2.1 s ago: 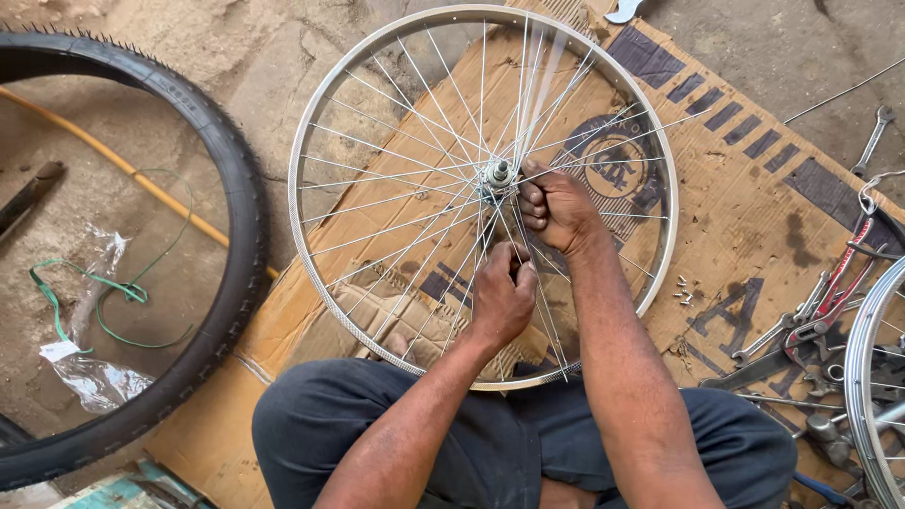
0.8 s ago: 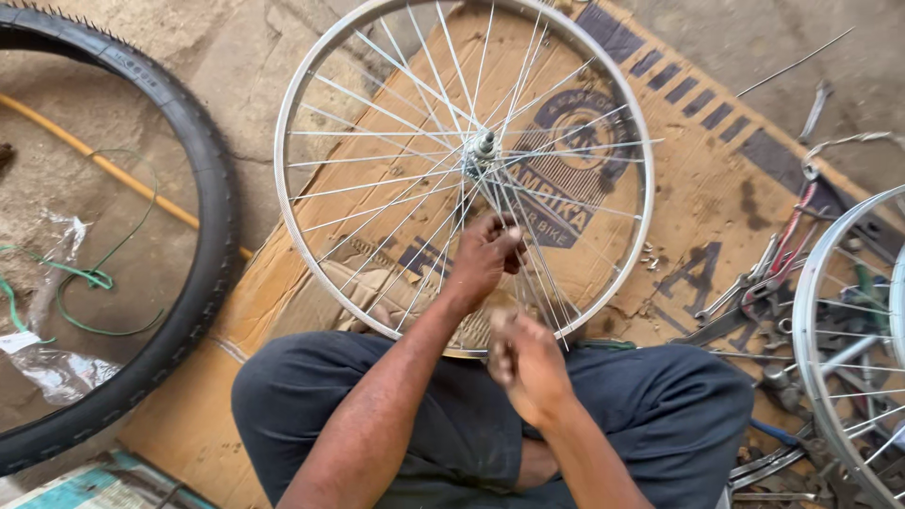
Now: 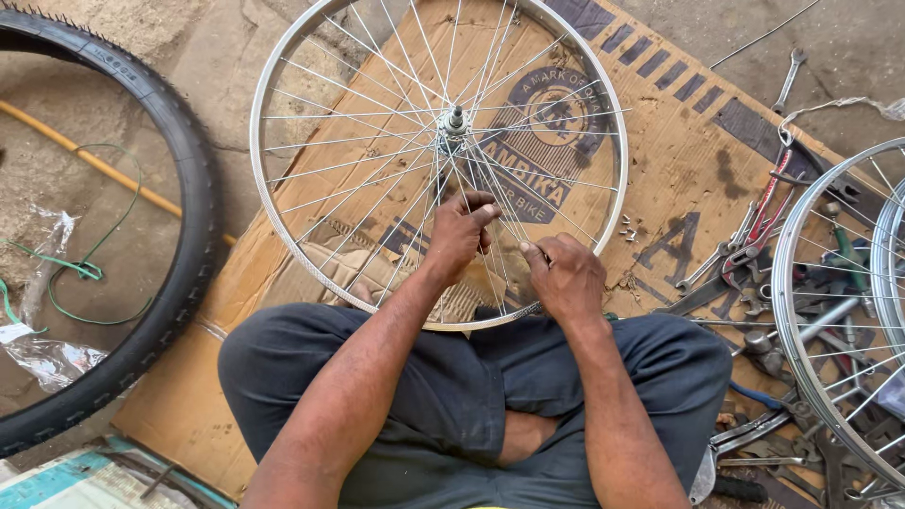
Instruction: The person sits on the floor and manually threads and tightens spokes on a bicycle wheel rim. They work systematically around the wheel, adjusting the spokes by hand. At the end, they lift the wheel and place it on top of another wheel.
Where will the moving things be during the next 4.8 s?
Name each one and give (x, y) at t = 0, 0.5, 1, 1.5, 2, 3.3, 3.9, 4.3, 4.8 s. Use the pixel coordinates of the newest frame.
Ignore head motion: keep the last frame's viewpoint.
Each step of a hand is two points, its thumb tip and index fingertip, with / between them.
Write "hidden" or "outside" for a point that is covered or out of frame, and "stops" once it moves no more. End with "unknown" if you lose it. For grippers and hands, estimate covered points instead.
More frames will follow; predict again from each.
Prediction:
silver spoked bicycle wheel: (450, 136) (454, 137) (453, 145) (454, 134) (471, 137) (475, 137) (468, 134) stops
left hand: (492, 206)/(494, 201) (482, 197)/(487, 191) (488, 231)/(488, 237) (488, 298)/(485, 291) (533, 280)/(523, 278) (535, 282)/(522, 276) (531, 276)/(518, 273) (527, 290)/(510, 271) (538, 295)/(534, 291)
right hand: (525, 246)/(537, 252) (534, 256)/(546, 250) (632, 257)/(632, 249) (578, 288)/(578, 279) (538, 327)/(544, 320) (529, 314)/(545, 312) (530, 316)/(533, 317) (520, 308)/(533, 306) (525, 316)/(539, 312)

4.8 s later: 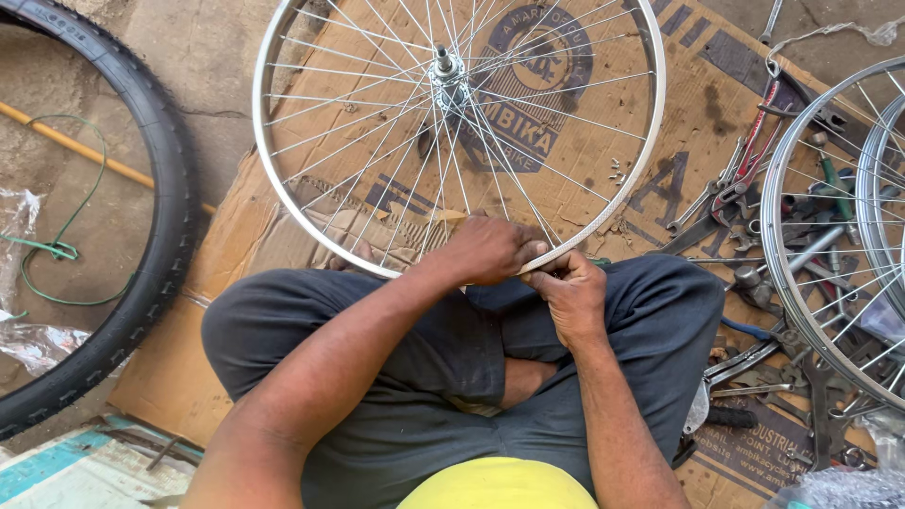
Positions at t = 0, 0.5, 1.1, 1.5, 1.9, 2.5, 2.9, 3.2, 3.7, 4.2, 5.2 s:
silver spoked bicycle wheel: (450, 85) (453, 83) (451, 82) (450, 89) (459, 95) (466, 95) (464, 88) (468, 84) (456, 88) stops
left hand: (538, 251)/(534, 247) (532, 255)/(517, 250) (532, 252)/(519, 252) (496, 261)/(482, 263) (480, 268)/(476, 268) (524, 261)/(513, 266) (536, 264)/(527, 276) (537, 263)/(528, 273) (531, 259)/(512, 260) (525, 263)/(516, 264) (523, 263)/(515, 261)
right hand: (526, 273)/(540, 268) (529, 277)/(537, 270) (528, 276)/(532, 272) (571, 270)/(568, 263) (589, 236)/(583, 229) (559, 288)/(558, 275) (530, 287)/(537, 285) (528, 284)/(538, 284) (521, 281)/(532, 277) (524, 281)/(529, 278) (518, 281)/(522, 280)

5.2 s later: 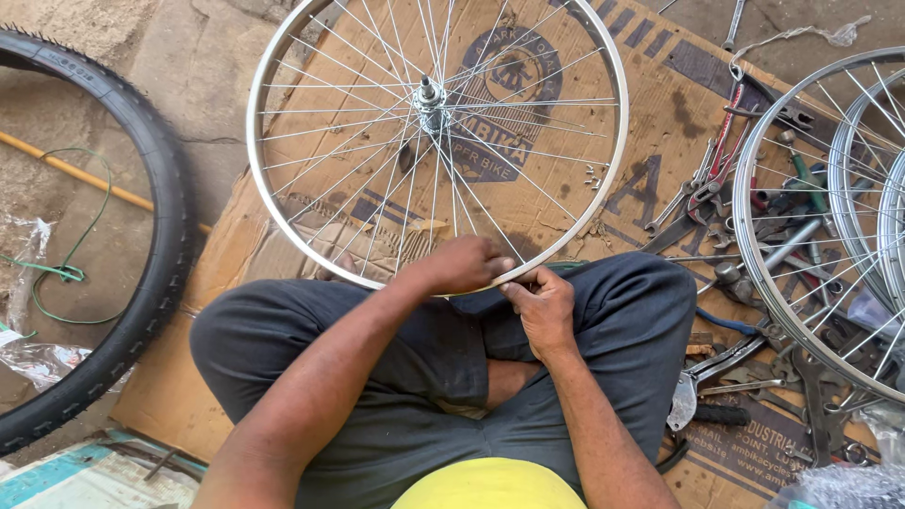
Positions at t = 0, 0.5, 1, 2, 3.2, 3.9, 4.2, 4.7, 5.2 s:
silver spoked bicycle wheel: (431, 109) (428, 110) (438, 107) (440, 127) (378, 116) (383, 99) (379, 96) (364, 89) (362, 85)
left hand: (507, 267)/(501, 266) (505, 266)/(490, 266) (448, 275)/(440, 280) (468, 175)/(454, 174) (409, 157)/(413, 147) (441, 211)/(427, 218) (433, 255)/(425, 251) (480, 210)/(468, 210) (482, 206)/(471, 206)
right hand: (502, 284)/(507, 283) (497, 285)/(502, 284) (461, 313)/(461, 311) (482, 236)/(487, 230) (489, 190)/(503, 163) (555, 200)/(552, 189) (539, 223)/(529, 225) (497, 255)/(503, 247) (481, 239)/(489, 238)

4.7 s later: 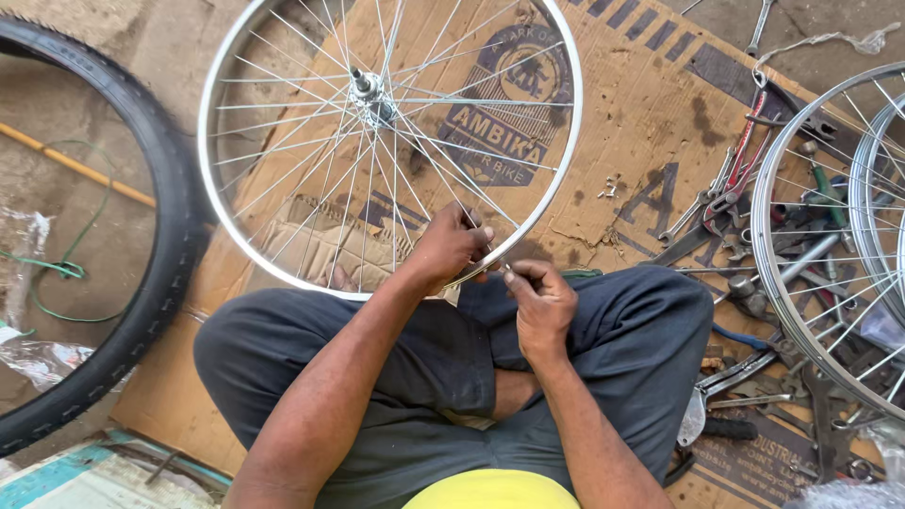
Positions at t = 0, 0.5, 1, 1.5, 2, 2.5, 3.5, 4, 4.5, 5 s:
left hand: (491, 227)/(479, 227) (494, 224)/(482, 222) (489, 240)/(469, 225) (496, 240)/(488, 241) (494, 240)/(487, 245) (498, 236)/(481, 244) (481, 247)/(476, 235) (503, 222)/(497, 220) (504, 237)/(493, 243) (496, 235)/(489, 245)
right hand: (508, 274)/(514, 266) (492, 259)/(501, 259) (496, 255)/(507, 248) (499, 260)/(506, 251) (504, 259)/(505, 251) (565, 233)/(561, 222) (553, 228)/(552, 218) (527, 240)/(532, 234) (508, 259)/(515, 254) (500, 250)/(516, 246)

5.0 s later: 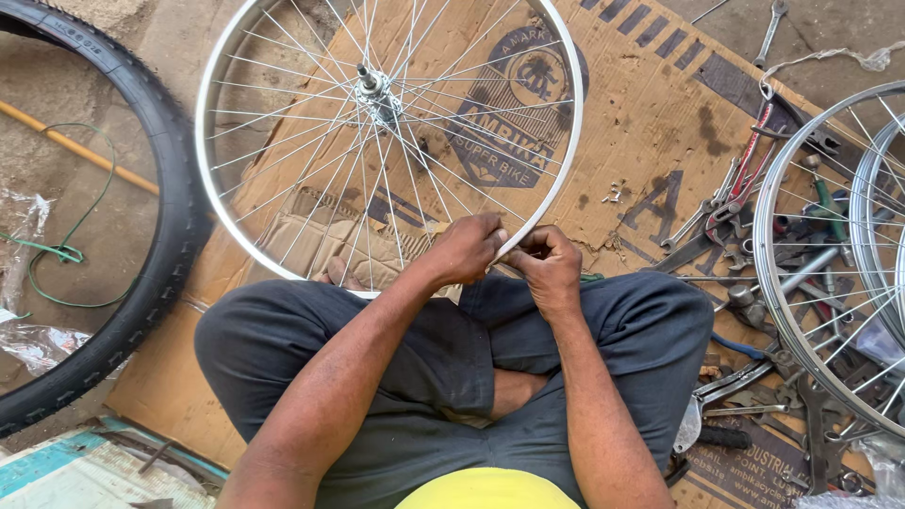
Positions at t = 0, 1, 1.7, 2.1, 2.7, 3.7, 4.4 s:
left hand: (501, 235)/(493, 245) (502, 237)/(496, 241) (507, 237)/(492, 244) (433, 279)/(430, 277) (436, 144)/(432, 137) (458, 260)/(447, 258) (480, 226)/(470, 222)
right hand: (504, 250)/(520, 246) (500, 255)/(507, 252) (555, 226)/(553, 221) (532, 231)/(545, 225) (509, 249)/(518, 246) (520, 231)/(524, 223) (553, 142)/(564, 123)

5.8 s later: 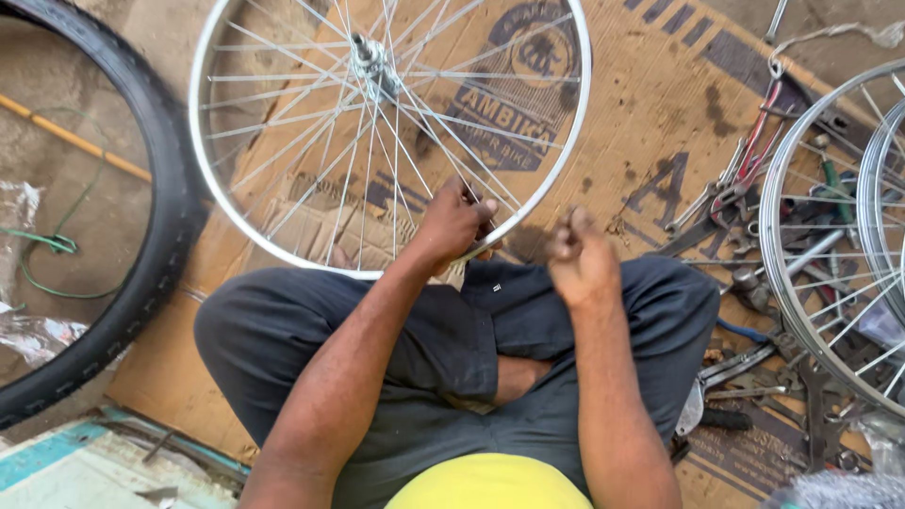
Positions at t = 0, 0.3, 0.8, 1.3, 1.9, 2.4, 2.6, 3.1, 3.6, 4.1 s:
left hand: (492, 200)/(479, 198) (495, 198)/(481, 200) (498, 206)/(482, 206) (501, 204)/(486, 211) (502, 205)/(488, 211) (501, 202)/(486, 206) (499, 203)/(485, 207) (496, 222)/(477, 214) (497, 218)/(487, 222) (495, 219)/(478, 226)
right hand: (578, 211)/(574, 208) (537, 238)/(536, 227) (504, 248)/(509, 246) (509, 246)/(515, 246) (510, 244)/(518, 245) (500, 250)/(506, 250) (505, 243)/(513, 244) (503, 241)/(516, 235) (500, 243)/(503, 232) (499, 284)/(496, 273)

